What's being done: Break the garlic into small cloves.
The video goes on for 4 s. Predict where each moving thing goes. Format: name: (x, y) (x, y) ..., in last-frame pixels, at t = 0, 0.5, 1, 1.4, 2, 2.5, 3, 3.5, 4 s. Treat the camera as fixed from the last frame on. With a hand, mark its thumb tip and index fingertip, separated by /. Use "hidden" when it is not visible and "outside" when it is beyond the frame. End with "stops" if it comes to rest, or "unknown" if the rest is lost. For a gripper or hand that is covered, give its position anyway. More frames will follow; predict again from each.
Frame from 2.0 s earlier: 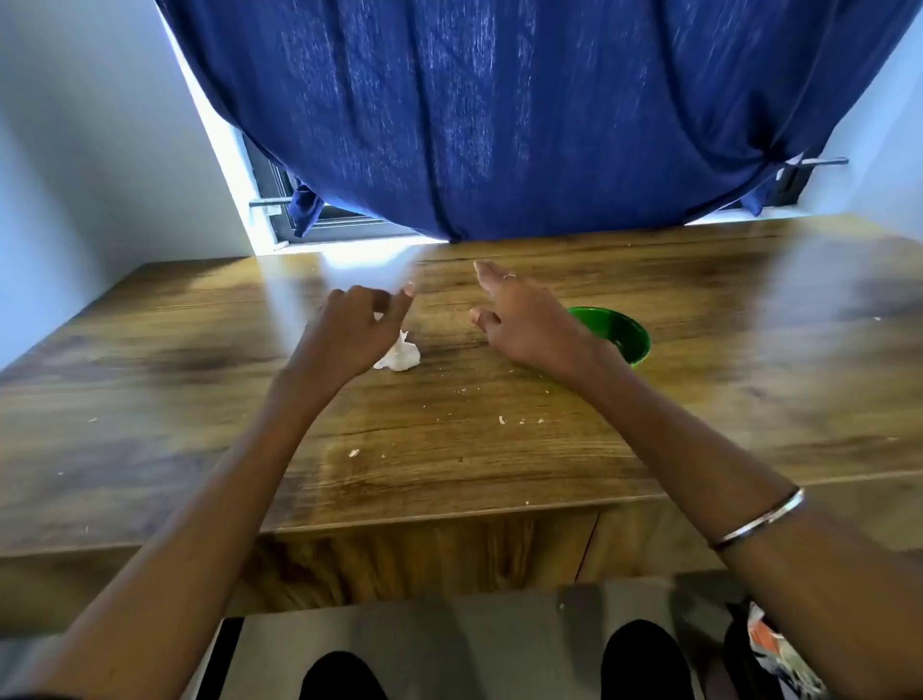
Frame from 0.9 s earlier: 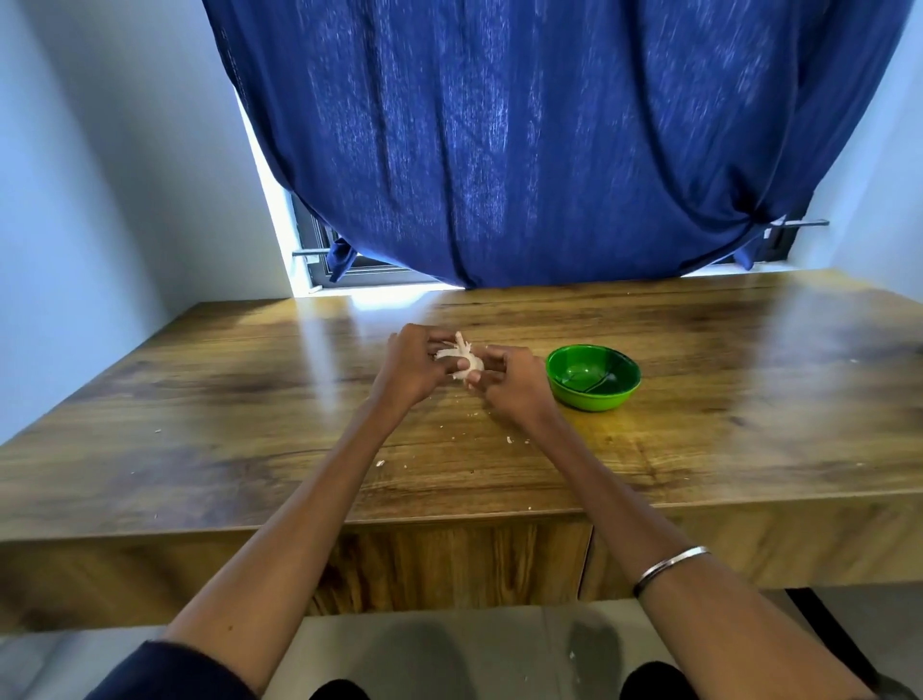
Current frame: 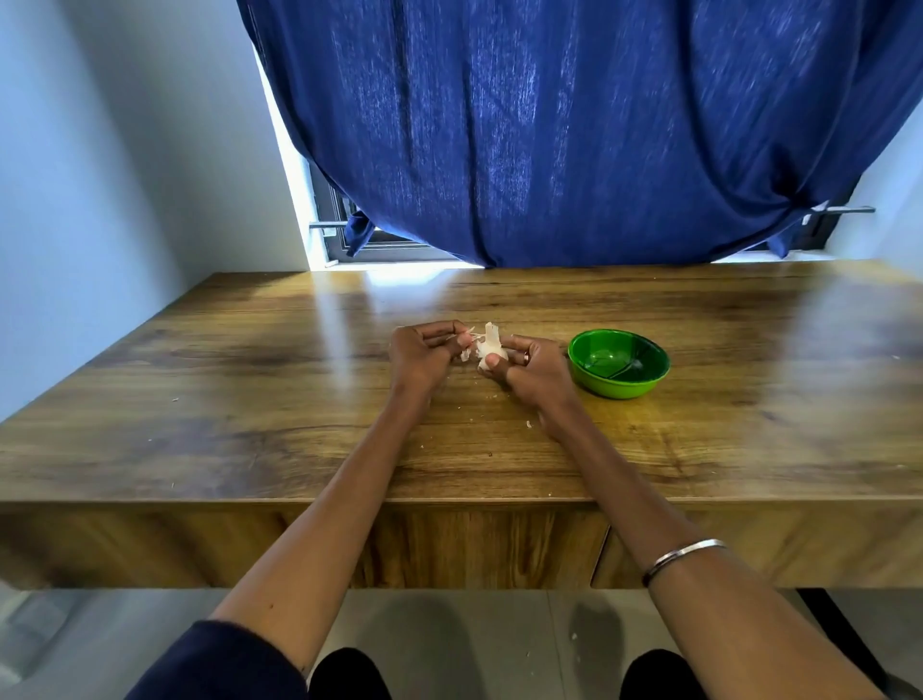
white garlic bulb: (490, 349) (491, 351) (482, 343) (480, 355) (460, 343) (452, 337) (456, 346) (443, 336) (439, 331)
left hand: (468, 345)/(464, 333) (466, 348)/(467, 337) (475, 350)/(465, 330) (487, 358)/(470, 338) (452, 334)/(447, 323) (445, 322)/(436, 319) (459, 327)/(452, 324) (438, 321)/(435, 325) (433, 316)/(429, 317)
right hand: (480, 364)/(496, 342) (481, 363)/(501, 341) (473, 353)/(484, 340) (486, 347)/(492, 347) (495, 345)/(498, 349) (492, 361)/(495, 350) (507, 345)/(487, 321) (482, 349)/(480, 340) (494, 349)/(480, 333)

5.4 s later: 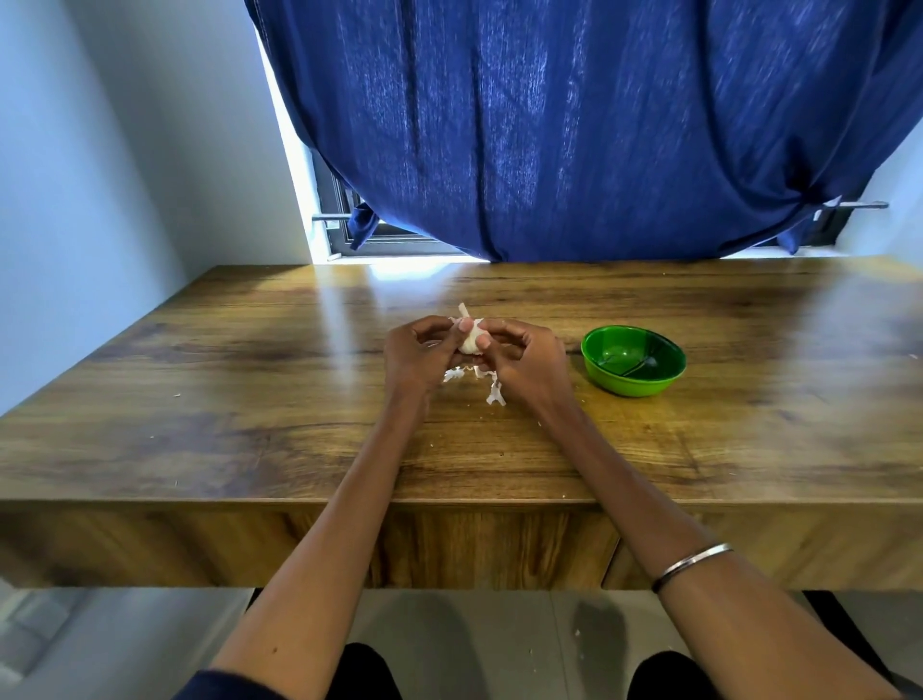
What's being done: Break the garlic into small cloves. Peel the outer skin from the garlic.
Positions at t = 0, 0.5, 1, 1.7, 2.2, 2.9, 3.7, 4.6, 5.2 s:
white garlic bulb: (470, 336) (483, 333) (507, 324) (484, 336) (494, 338) (481, 339) (477, 334) (471, 336) (481, 339)
left hand: (470, 325)/(464, 330) (460, 332)/(464, 326) (450, 337)/(457, 332) (465, 334)/(462, 323) (457, 332)/(458, 322) (495, 350)/(477, 325) (489, 350)/(468, 330) (478, 346)/(465, 320) (479, 352)/(470, 326)
right hand: (480, 340)/(477, 326) (486, 340)/(493, 330) (494, 333)/(511, 314) (468, 346)/(494, 329) (499, 328)/(495, 324) (489, 331)/(493, 330) (492, 342)/(497, 333) (493, 333)/(489, 318) (501, 329)/(502, 330)

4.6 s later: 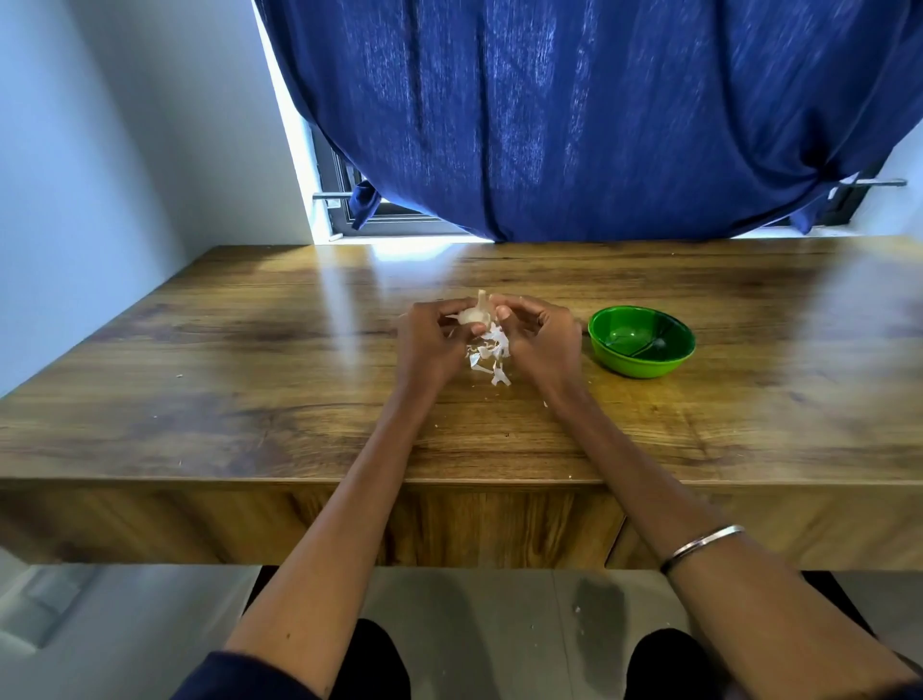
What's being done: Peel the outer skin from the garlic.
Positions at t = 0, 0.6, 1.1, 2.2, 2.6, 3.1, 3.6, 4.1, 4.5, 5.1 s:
white garlic bulb: (476, 316) (487, 320) (466, 299) (493, 313) (487, 319) (484, 326) (491, 314) (493, 315) (492, 311) (482, 313)
left hand: (483, 326)/(470, 300) (484, 332)/(474, 306) (467, 309)/(450, 290) (467, 313)/(473, 297) (485, 320)/(471, 302) (478, 323)/(469, 312) (457, 310)/(453, 300) (472, 317)/(474, 306) (493, 322)/(479, 305) (495, 332)/(482, 311)
right hand: (498, 313)/(495, 298) (506, 309)/(508, 310) (509, 337)/(483, 312) (503, 312)/(498, 299) (477, 337)/(485, 306) (488, 334)/(485, 308) (497, 326)/(497, 310) (495, 322)/(499, 303) (487, 323)/(498, 304) (495, 325)/(498, 317)

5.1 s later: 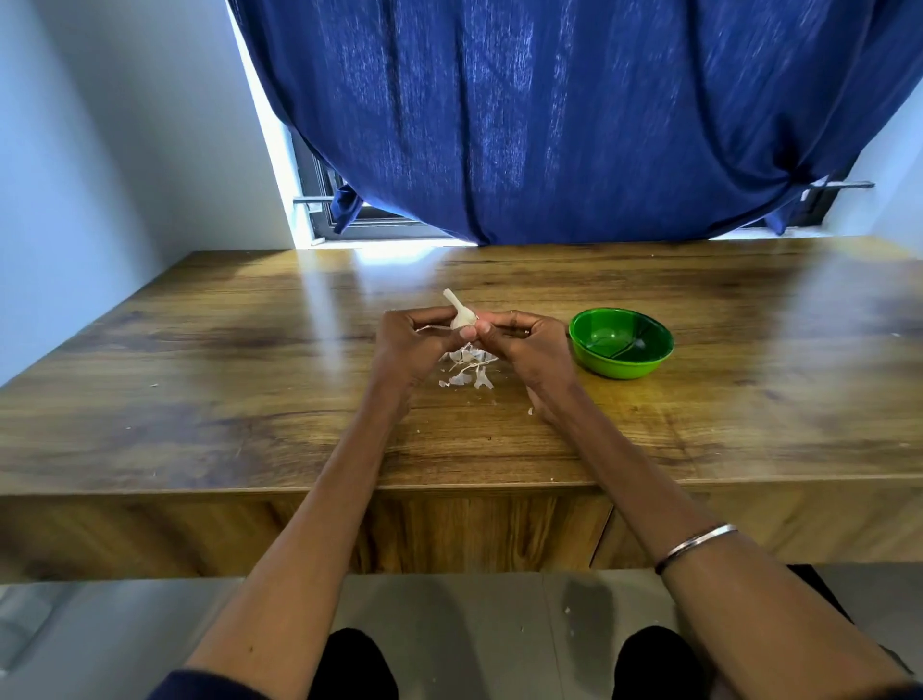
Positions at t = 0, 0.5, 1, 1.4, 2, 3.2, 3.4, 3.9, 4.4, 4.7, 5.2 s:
white garlic bulb: (463, 318) (454, 307) (464, 313) (466, 322) (459, 323) (486, 319) (486, 323) (468, 315) (464, 320) (457, 317) (464, 322)
left hand: (476, 336)/(463, 315) (456, 322)/(452, 311) (470, 327)/(455, 315) (470, 334)/(462, 324) (453, 325)/(453, 317) (449, 319)/(452, 319) (460, 320)/(462, 320) (472, 326)/(461, 311) (467, 332)/(452, 315) (456, 324)/(450, 307) (464, 331)/(453, 314)
right hand: (475, 329)/(479, 321) (487, 329)/(480, 318) (464, 322)/(472, 304) (465, 333)/(474, 317) (486, 336)/(475, 319) (487, 325)/(475, 304) (489, 316)/(476, 304) (467, 332)/(474, 317) (476, 334)/(476, 325) (502, 349)/(477, 317) (469, 329)/(476, 322)

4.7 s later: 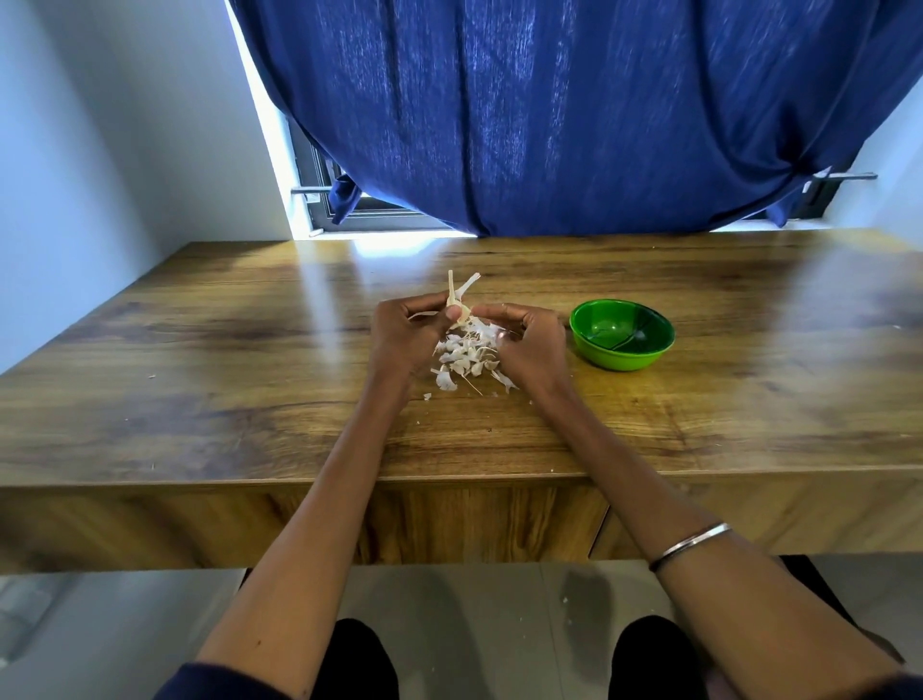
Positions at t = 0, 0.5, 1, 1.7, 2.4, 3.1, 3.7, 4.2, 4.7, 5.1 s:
white garlic bulb: (457, 307) (465, 313) (462, 309) (454, 306) (466, 313) (469, 312) (467, 319) (463, 312) (469, 319) (481, 317)
left hand: (457, 315)/(451, 297) (464, 322)/(453, 305) (462, 317)/(451, 302) (452, 307)/(444, 297) (472, 324)/(461, 314) (477, 317)/(461, 312) (457, 319)/(455, 313) (462, 318)/(459, 306) (456, 319)/(457, 310) (463, 332)/(458, 329)
right hand: (503, 340)/(478, 308) (470, 320)/(477, 312) (503, 323)/(482, 301) (473, 321)/(466, 314) (462, 324)/(471, 314) (475, 317)/(479, 301) (487, 325)/(487, 306) (464, 317)/(468, 309) (478, 321)/(481, 315) (486, 317)/(492, 309)

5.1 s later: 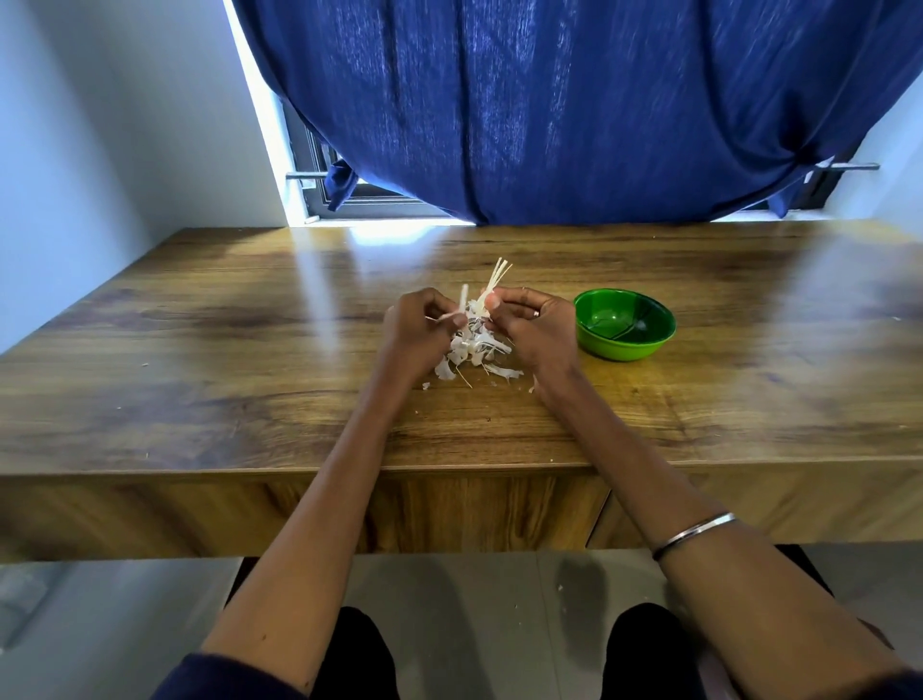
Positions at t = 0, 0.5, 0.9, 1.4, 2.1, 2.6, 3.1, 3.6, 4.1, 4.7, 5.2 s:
white garlic bulb: (480, 306) (473, 295) (463, 310) (457, 303) (463, 312) (463, 313) (492, 292) (481, 299) (467, 299) (483, 302) (473, 309)
left hand: (462, 321)/(457, 318) (479, 293)/(475, 286) (455, 292)/(457, 292) (451, 286)/(448, 286) (457, 304)/(456, 313) (456, 303)/(458, 304) (434, 283)/(437, 288) (497, 315)/(481, 285) (458, 302)/(461, 292) (476, 306)/(476, 288) (451, 302)/(450, 294)
right hand: (486, 306)/(492, 297) (471, 311)/(482, 309) (478, 306)/(481, 300) (483, 298)/(477, 289) (477, 326)/(474, 304) (459, 325)/(467, 309) (491, 294)/(483, 285) (483, 297)/(488, 294) (476, 300)/(476, 301) (481, 303)/(483, 295) (484, 321)/(479, 319)

